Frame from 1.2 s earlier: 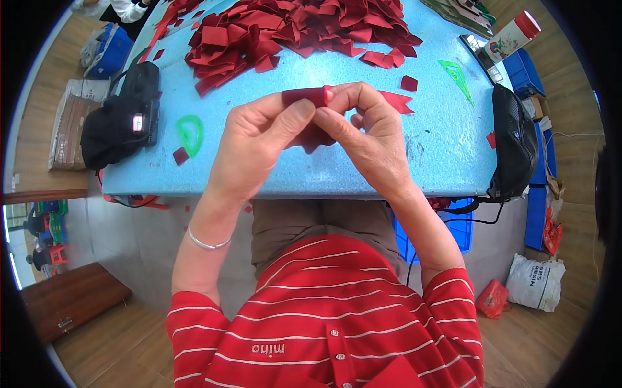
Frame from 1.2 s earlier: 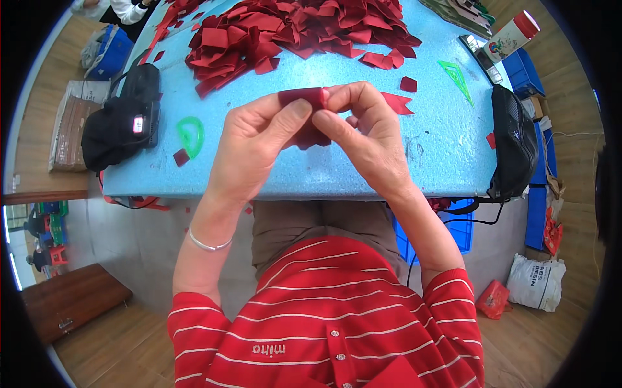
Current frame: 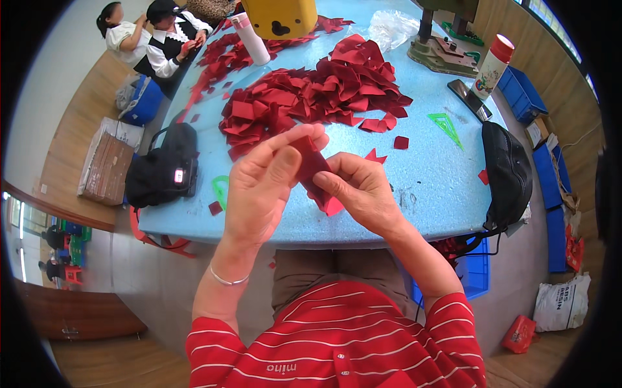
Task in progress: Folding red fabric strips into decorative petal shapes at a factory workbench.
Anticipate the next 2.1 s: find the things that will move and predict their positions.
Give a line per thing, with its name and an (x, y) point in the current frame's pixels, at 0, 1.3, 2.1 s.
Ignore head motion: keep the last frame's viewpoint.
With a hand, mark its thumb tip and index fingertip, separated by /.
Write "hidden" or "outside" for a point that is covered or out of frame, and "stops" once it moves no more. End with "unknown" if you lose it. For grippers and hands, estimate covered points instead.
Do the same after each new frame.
left hand: (293, 154)/(307, 127) (302, 159)/(312, 152) (308, 162)/(324, 152)

